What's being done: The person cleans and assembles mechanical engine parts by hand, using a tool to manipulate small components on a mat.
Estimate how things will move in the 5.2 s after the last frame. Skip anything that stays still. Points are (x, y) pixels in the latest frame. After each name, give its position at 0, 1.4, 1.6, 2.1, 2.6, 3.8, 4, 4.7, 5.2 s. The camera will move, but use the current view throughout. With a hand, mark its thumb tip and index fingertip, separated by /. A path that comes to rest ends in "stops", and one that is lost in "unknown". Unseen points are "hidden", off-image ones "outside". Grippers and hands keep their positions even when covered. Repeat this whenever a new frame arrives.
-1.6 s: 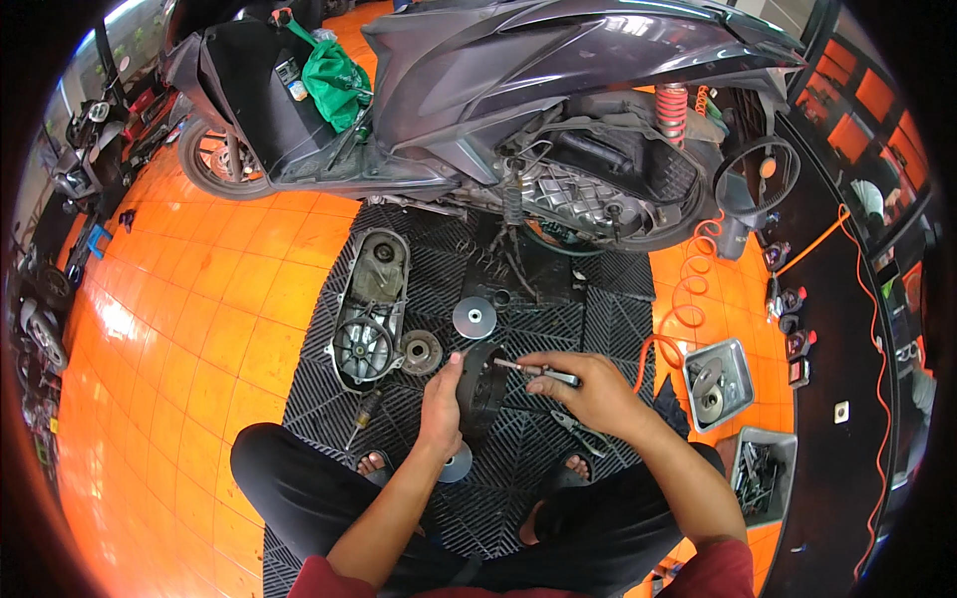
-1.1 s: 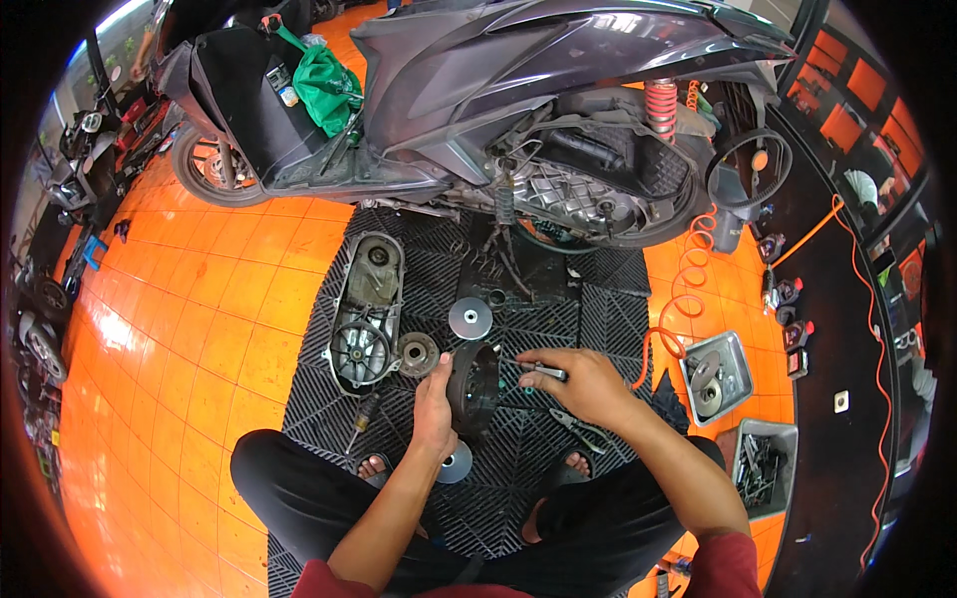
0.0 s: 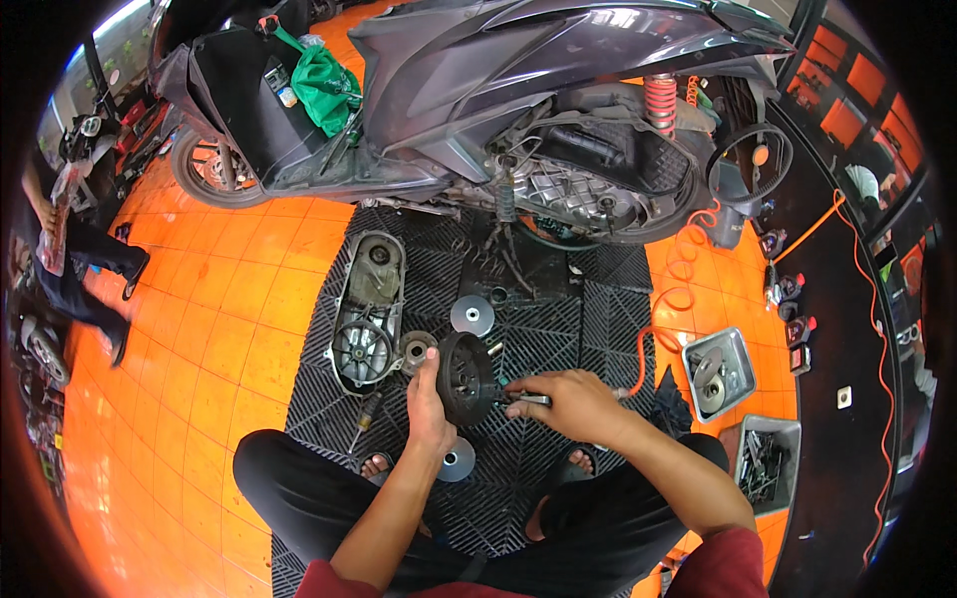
dark perforated clutch bell: (467, 381) (478, 385) (477, 384) (471, 382) (474, 382) (443, 350) (477, 349) (517, 370) (532, 380)
metal air blow gun with orange hose: (529, 398) (536, 384) (542, 400) (552, 392) (557, 379) (605, 383) (586, 379) (602, 343) (581, 357)
left hand: (426, 348)/(456, 348) (435, 352)/(470, 354) (434, 351)/(469, 351) (434, 349)/(462, 349) (430, 352)/(464, 349) (476, 389)/(460, 365) (482, 405)/(472, 387) (493, 412)/(501, 407) (510, 415)/(509, 414)
right hand: (511, 413)/(513, 390) (513, 402)/(506, 382) (520, 422)/(514, 406) (534, 414)/(534, 397) (534, 391)/(536, 366) (576, 399)/(569, 366) (558, 399)/(558, 370) (573, 353)/(571, 337) (553, 372)/(550, 358)

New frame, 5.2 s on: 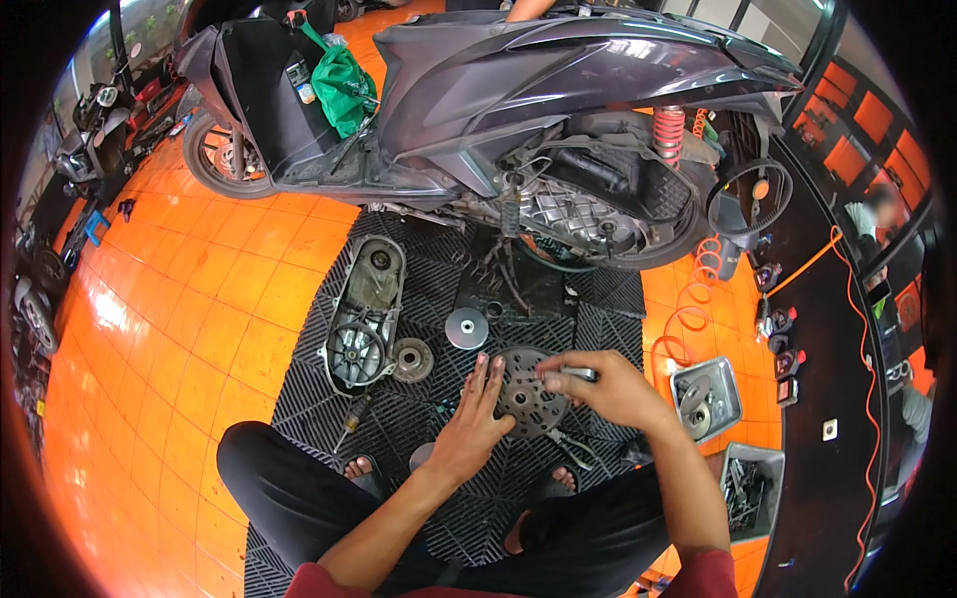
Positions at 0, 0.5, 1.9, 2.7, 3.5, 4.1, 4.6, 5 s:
dark perforated clutch bell: (523, 393) (522, 388) (493, 365) (501, 370) (523, 390) (551, 419) (519, 390) (473, 374)
metal air blow gun with orange hose: (574, 372) (607, 363) (580, 393) (599, 371) (604, 360) (578, 370) (593, 369) (538, 399)
left hand: (500, 426)/(499, 425) (488, 424)/(494, 422) (477, 413)/(480, 401) (475, 411)/(481, 406) (493, 429)/(498, 425) (520, 451)/(515, 445) (526, 417)/(514, 410) (475, 368)/(480, 375)
right hand: (546, 385)/(544, 372) (576, 383)/(570, 371) (558, 403)/(557, 385) (573, 385)/(572, 368) (580, 369)/(579, 353) (551, 382)/(557, 371) (566, 388)/(563, 368) (511, 414)/(514, 379)

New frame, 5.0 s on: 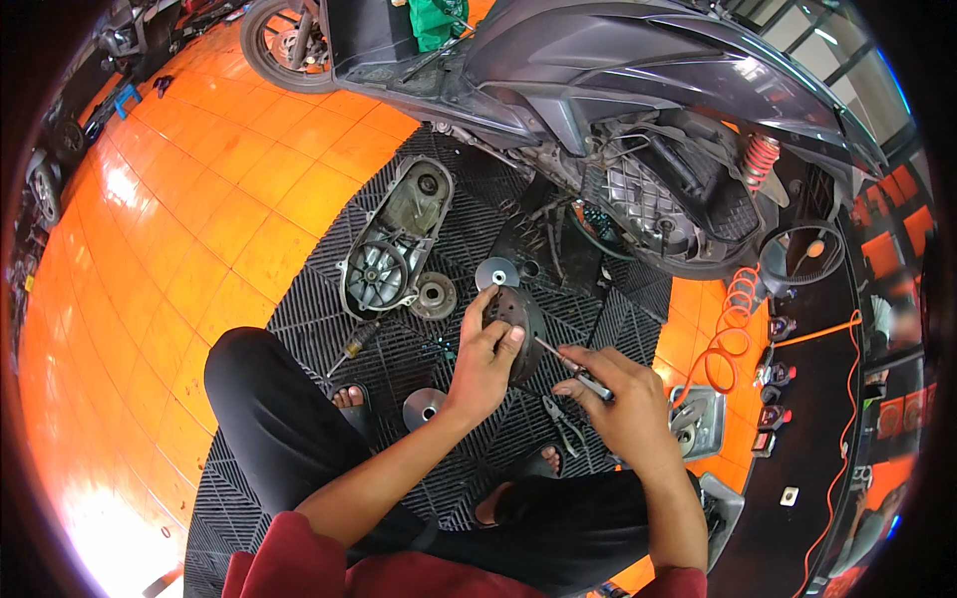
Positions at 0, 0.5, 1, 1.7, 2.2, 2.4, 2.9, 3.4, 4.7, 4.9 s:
dark perforated clutch bell: (513, 332) (500, 329) (484, 328) (468, 333) (445, 296) (446, 294) (492, 326) (532, 367) (504, 358) (505, 347)
metal air blow gun with orange hose: (588, 380) (570, 390) (543, 407) (537, 411) (564, 395) (587, 403) (618, 403) (650, 382) (620, 380) (615, 399)
left hand: (519, 327)/(517, 335) (509, 326)/(499, 334) (484, 311)/(475, 316) (422, 303)/(451, 308) (397, 285)/(431, 266) (395, 270)/(440, 254) (474, 289)/(497, 285) (526, 348)/(523, 366) (484, 314)/(510, 314) (484, 303)/(509, 306)
right hand: (556, 388)/(568, 351) (537, 403)/(550, 366) (517, 420)/(526, 382) (512, 422)/(521, 385) (535, 402)/(536, 359) (559, 404)/(554, 365) (587, 414)/(585, 372) (623, 395)/(613, 369) (586, 396)/(579, 370) (584, 412)/(575, 379)

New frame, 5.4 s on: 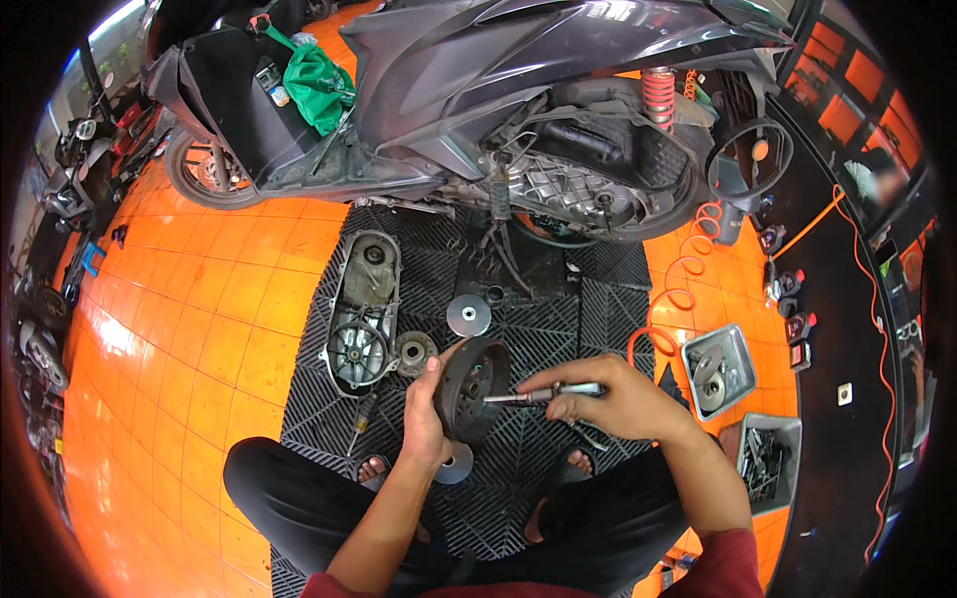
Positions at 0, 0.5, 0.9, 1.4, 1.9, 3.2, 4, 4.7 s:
dark perforated clutch bell: (474, 390) (466, 390) (470, 391) (475, 395) (473, 398) (589, 373) (645, 347) (710, 380)
metal air blow gun with orange hose: (573, 390) (535, 402) (539, 401) (543, 397) (523, 434) (648, 372) (694, 366) (730, 390)
left hand: (432, 357)/(470, 349) (410, 356)/(459, 350) (407, 355)/(465, 351) (419, 358)/(471, 355) (416, 360)/(466, 356) (517, 339)/(555, 343) (615, 365)/(609, 353) (687, 412)/(697, 401)
right hand: (541, 402)/(528, 374) (511, 433)/(513, 407) (511, 419)/(503, 386) (522, 417)/(527, 391) (502, 454)/(497, 427) (642, 376)/(638, 361) (660, 346)/(667, 332) (701, 359)/(696, 349)

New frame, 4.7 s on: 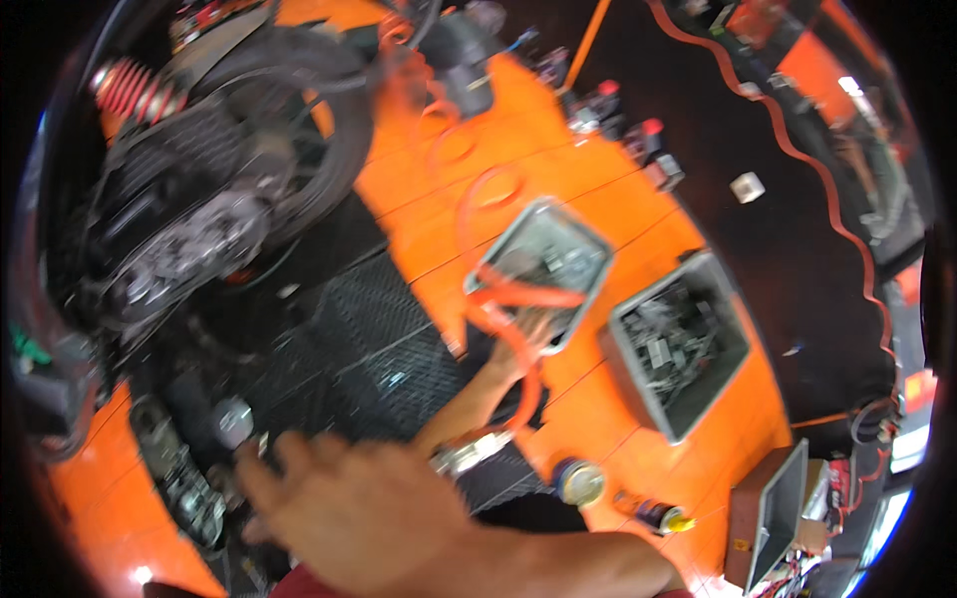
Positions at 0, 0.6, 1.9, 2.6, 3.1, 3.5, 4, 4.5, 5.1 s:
dark perforated clutch bell: (535, 306) (522, 333) stops
metal air blow gun with orange hose: (446, 460) (214, 468) (234, 535) (208, 503) (216, 498) (224, 520) stops
silver variator pulley: hidden (326, 546) (211, 520) (207, 571) (192, 560) (190, 535) (199, 540) (206, 546) (213, 542)
left hand: (543, 344)/(549, 323) (355, 550)/(305, 522) (180, 506)/(214, 481) (229, 589)/(215, 499) (162, 542)/(183, 490) (168, 523)/(178, 492) (179, 520)/(194, 499) (182, 522)/(208, 505) (189, 519)/(210, 493)
right hand: (283, 498)/(284, 467) (200, 499)/(216, 451) (230, 559)/(228, 528) (203, 526)/(209, 510) (207, 519)/(212, 502) (217, 544)/(226, 520) (228, 548)/(230, 523) (222, 545)/(230, 519) (221, 540)/(229, 512)

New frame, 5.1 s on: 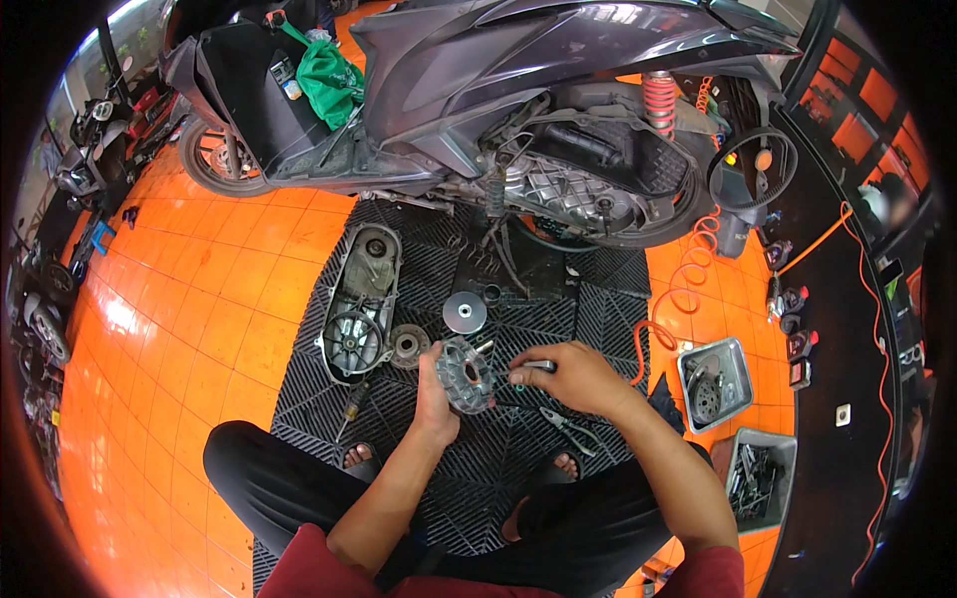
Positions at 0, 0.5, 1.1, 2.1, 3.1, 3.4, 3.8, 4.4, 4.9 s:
metal air blow gun with orange hose: (537, 365) (538, 357) (532, 390) (543, 363) (551, 356) (566, 325) (596, 169) (603, 191) (522, 370)
silver variator pulley: (465, 375) (477, 383) (469, 376) (476, 378) (483, 382) (455, 371) (384, 371) (341, 355) (379, 352)
left hand: (433, 343)/(467, 343) (452, 345)/(486, 351) (445, 341)/(474, 346) (450, 344)/(486, 341) (462, 344)/(495, 347) (431, 334)/(466, 338) (338, 332)/(387, 321) (309, 327)/(357, 306) (328, 332)/(373, 319)
right hand: (510, 377)/(517, 365) (510, 367)/(508, 358) (511, 408)/(513, 390) (516, 373)/(521, 360) (521, 371)/(519, 352) (551, 322)/(553, 301) (574, 157)/(581, 149) (632, 179)/(635, 176) (493, 393)/(480, 365)

